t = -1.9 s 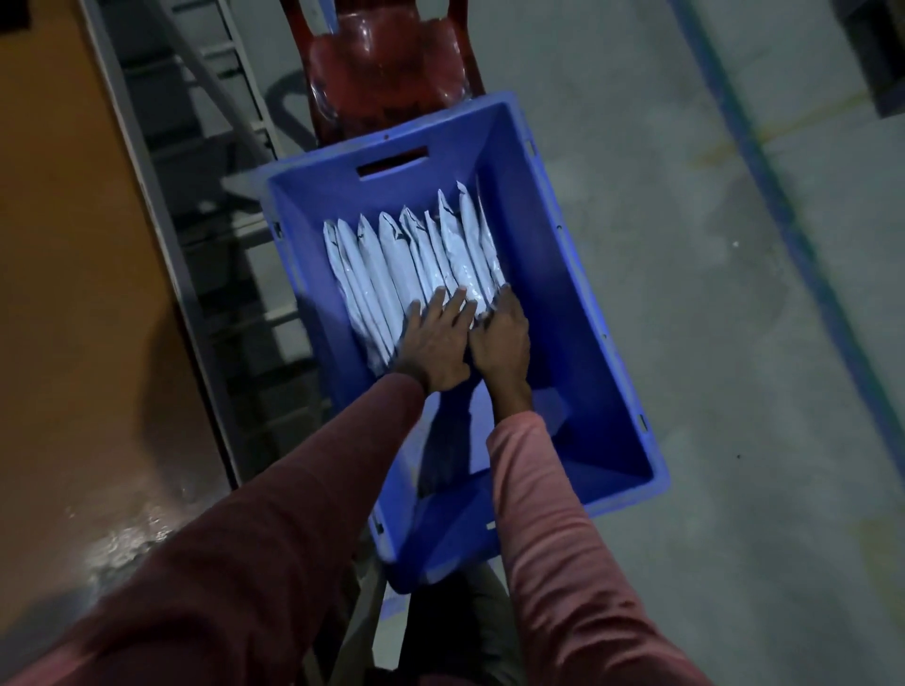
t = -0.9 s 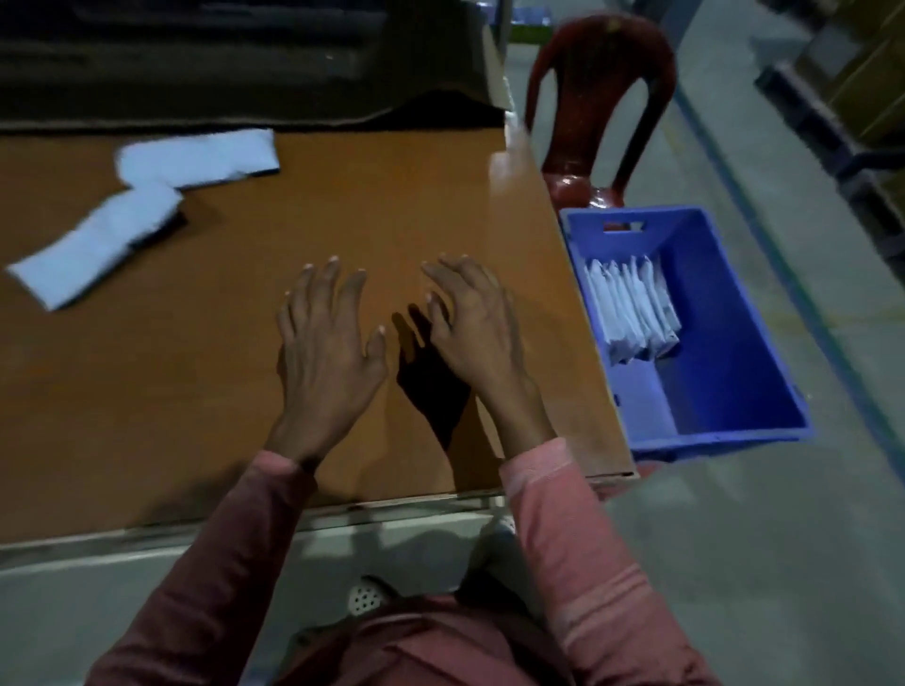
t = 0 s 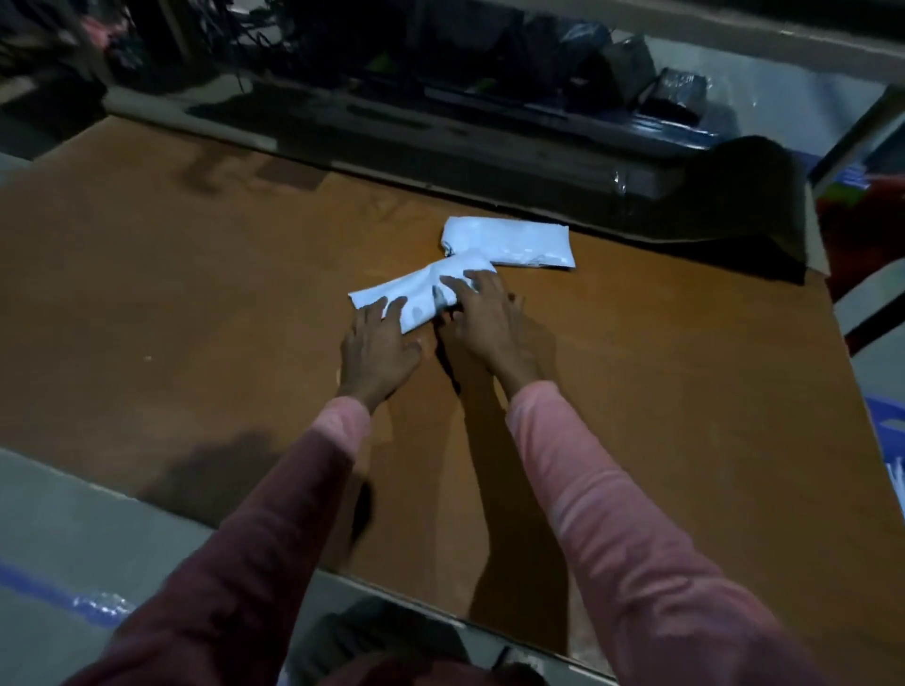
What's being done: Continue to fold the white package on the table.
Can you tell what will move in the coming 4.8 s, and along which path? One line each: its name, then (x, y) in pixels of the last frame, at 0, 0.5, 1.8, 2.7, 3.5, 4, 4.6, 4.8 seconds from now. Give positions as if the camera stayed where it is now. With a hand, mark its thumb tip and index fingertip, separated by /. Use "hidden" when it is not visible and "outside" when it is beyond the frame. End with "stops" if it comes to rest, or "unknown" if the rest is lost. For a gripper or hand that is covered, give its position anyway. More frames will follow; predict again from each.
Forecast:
white plastic package: (421, 289) (485, 318) (657, 506) (651, 501) (651, 504) (663, 519) (661, 512) (652, 505)
left hand: (415, 345)/(400, 303) (444, 349)/(463, 310) (632, 511)/(629, 457) (628, 511)/(625, 458) (633, 524)/(636, 475) (633, 543)/(633, 487) (632, 529)/(632, 484) (637, 513)/(633, 466)
right hand: (451, 320)/(446, 280) (512, 338)/(510, 324) (666, 516)/(682, 477) (661, 511)/(671, 469) (666, 531)/(673, 489) (676, 570)/(703, 526) (698, 551)/(701, 522) (672, 507)/(677, 476)

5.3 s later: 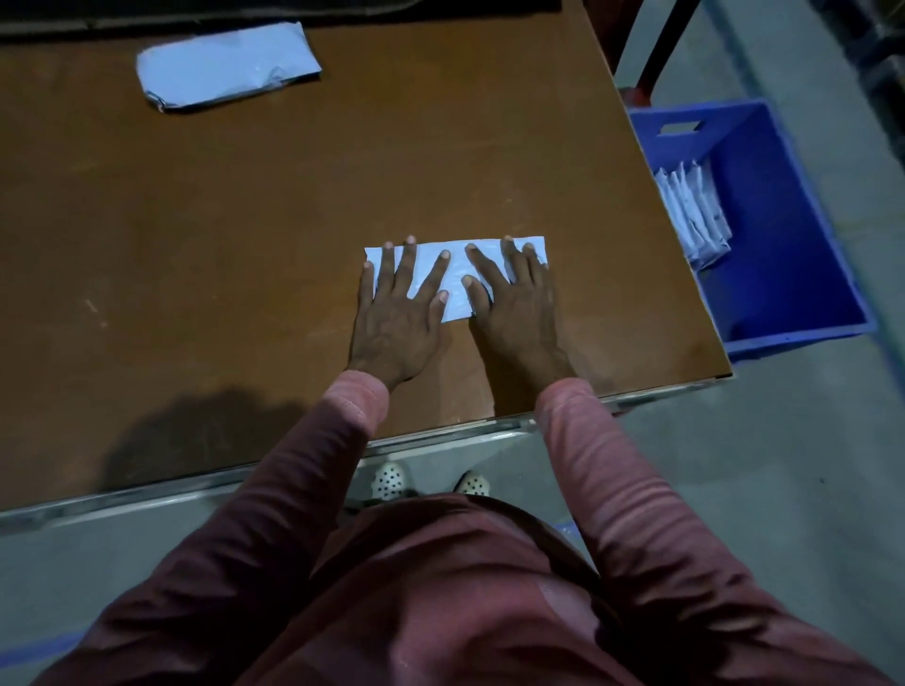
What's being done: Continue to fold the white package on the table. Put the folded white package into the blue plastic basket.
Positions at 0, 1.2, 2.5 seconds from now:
white plastic package: (455, 279) (489, 270) (762, 178)
left hand: (442, 294)/(438, 253) (454, 260)/(446, 230) (683, 235)/(697, 209)
right hand: (474, 281)/(479, 251) (522, 296)/(540, 246) (764, 218)/(762, 223)

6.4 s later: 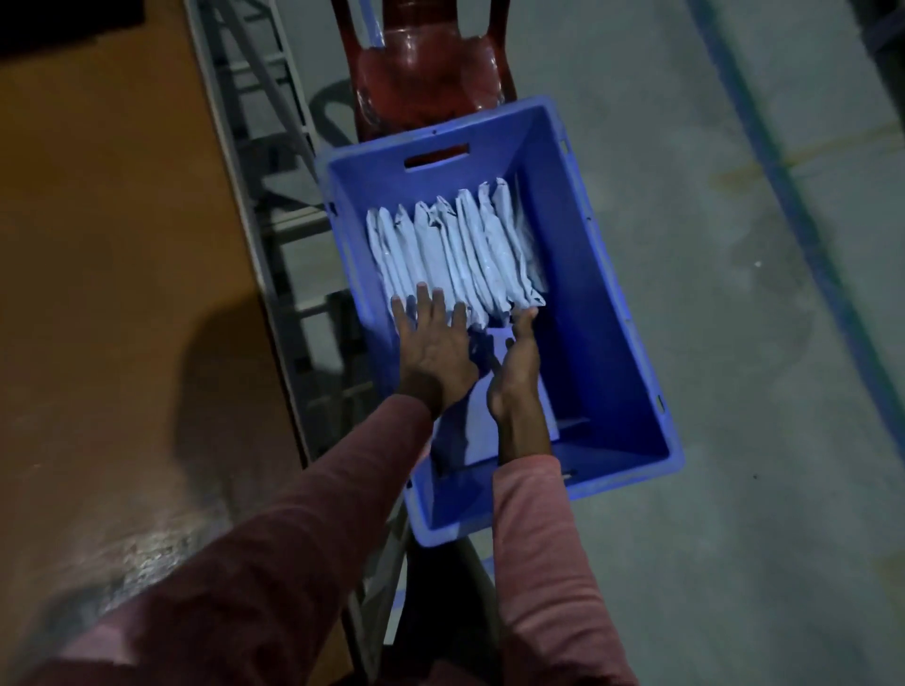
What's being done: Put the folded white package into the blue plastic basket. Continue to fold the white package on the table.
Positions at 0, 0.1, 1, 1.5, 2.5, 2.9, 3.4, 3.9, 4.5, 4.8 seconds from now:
left hand: (466, 354)/(455, 296) (460, 357)/(450, 296) outside outside outside outside outside outside outside outside

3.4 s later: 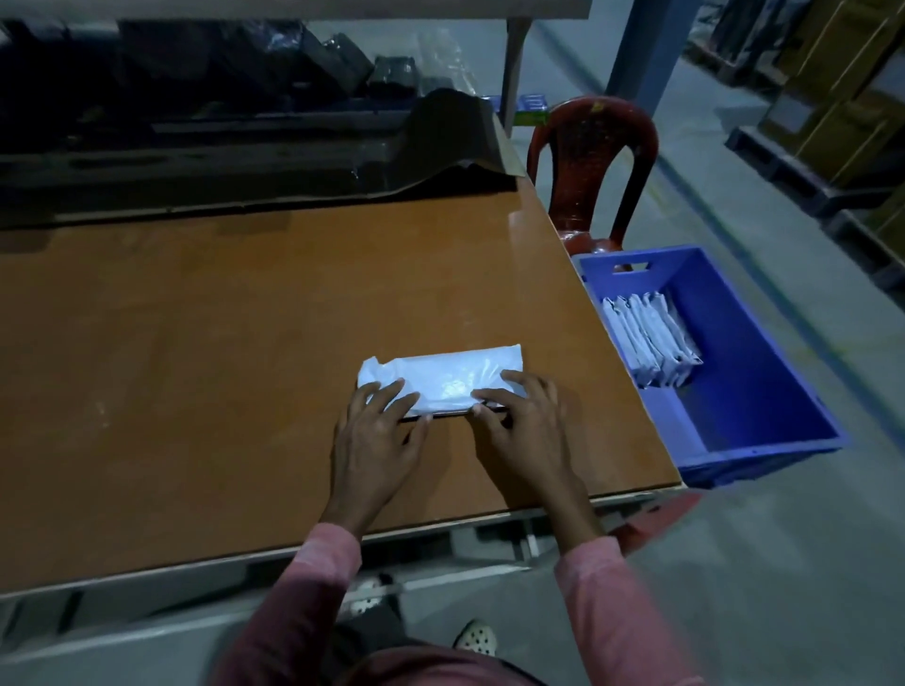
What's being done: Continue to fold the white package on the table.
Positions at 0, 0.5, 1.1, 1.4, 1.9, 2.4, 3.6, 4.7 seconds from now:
left hand: (419, 416)/(411, 397) (433, 382)/(423, 350) (433, 392)/(421, 359) (433, 393)/(421, 360) (446, 385)/(446, 353) (462, 394)/(463, 363) (377, 444)/(369, 418) (402, 398)/(391, 368)
right hand: (480, 407)/(479, 396) (459, 375)/(466, 345) (455, 390)/(465, 352) (455, 388)/(463, 355) (479, 380)/(492, 345) (488, 386)/(501, 353) (424, 433)/(408, 400) (422, 393)/(415, 364)

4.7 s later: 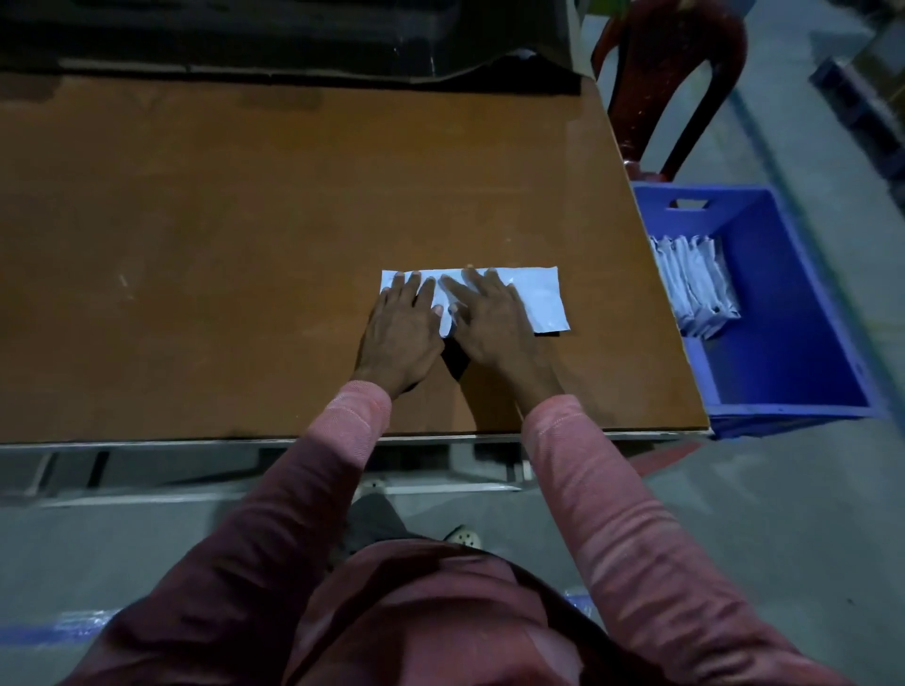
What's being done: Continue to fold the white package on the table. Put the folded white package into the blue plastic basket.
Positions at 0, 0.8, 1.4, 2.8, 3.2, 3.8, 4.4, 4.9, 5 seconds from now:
white plastic package: (474, 300) (468, 301) (470, 305) (469, 308) (461, 304) (518, 283) (736, 230) (752, 254) (744, 260)
left hand: (434, 310)/(426, 277) (470, 330)/(469, 288) (456, 364)/(453, 322) (465, 323)/(465, 280) (454, 296)/(455, 262) (502, 284)/(504, 246) (714, 199)/(749, 170) (700, 297)/(692, 268) (694, 308)/(690, 278)
right hand: (456, 307)/(451, 276) (520, 322)/(523, 287) (519, 347)/(520, 320) (502, 316)/(509, 281) (514, 300)/(507, 261) (546, 285)/(564, 267) (769, 258)/(780, 273) (767, 288)/(771, 302) (760, 287)/(764, 301)

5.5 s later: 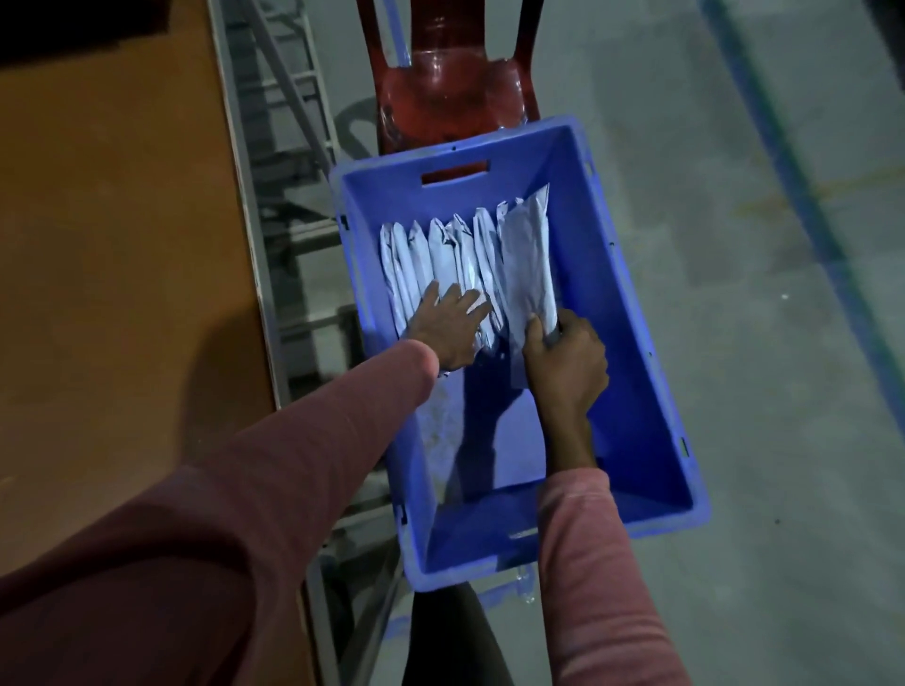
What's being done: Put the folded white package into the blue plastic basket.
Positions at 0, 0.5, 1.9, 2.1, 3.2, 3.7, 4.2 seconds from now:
white plastic package: (529, 272) (492, 271) (483, 279) stops
left hand: (472, 339)/(484, 297) (460, 337)/(468, 298) (468, 269)/(473, 230) (477, 278)/(481, 238) (429, 301)/(441, 263) (432, 297)/(453, 276) (447, 331)/(484, 297)
right hand: (538, 318)/(549, 327) (508, 326)/(520, 329) (493, 323)/(505, 291) (493, 326)/(503, 292) (487, 355)/(457, 374) unknown

